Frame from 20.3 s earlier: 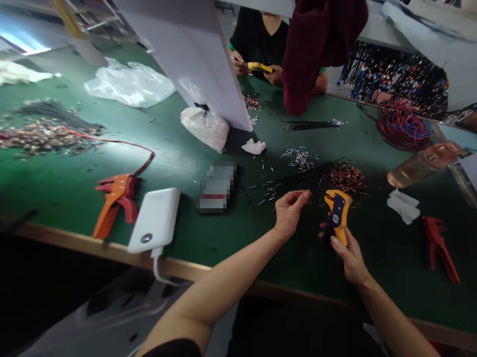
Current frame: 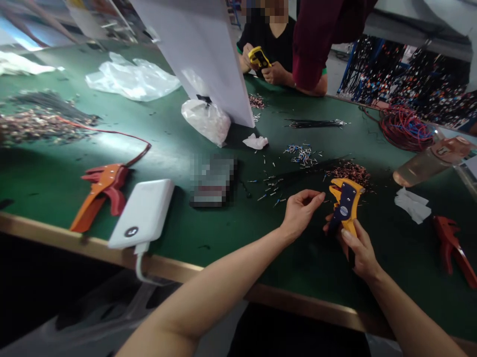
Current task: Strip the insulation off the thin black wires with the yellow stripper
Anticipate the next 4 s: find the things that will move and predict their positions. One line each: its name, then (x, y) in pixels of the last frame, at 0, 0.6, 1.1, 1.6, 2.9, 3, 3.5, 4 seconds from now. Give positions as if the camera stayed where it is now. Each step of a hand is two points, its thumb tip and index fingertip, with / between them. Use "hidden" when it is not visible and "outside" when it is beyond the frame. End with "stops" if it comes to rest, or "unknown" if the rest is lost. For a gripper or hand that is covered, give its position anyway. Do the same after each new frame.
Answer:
yellow and navy wire stripper: (345, 210) (344, 210) (345, 214) (347, 214) (364, 210) (364, 210) (366, 210) (369, 212)
thin black wire: (320, 196) (331, 206) (334, 210) (333, 211) (304, 167) (299, 156) hidden hidden
left hand: (327, 195)/(324, 198) (338, 207)/(333, 212) (337, 209)/(336, 215) (338, 210)/(339, 215) (305, 165)/(306, 167) (299, 156)/(299, 155) (313, 184)/(312, 181) (304, 172)/(305, 175)
right hand: (342, 229)/(332, 218) (334, 231)/(332, 224) (335, 230)/(335, 235) (338, 227)/(339, 237) (349, 224)/(344, 213) stops

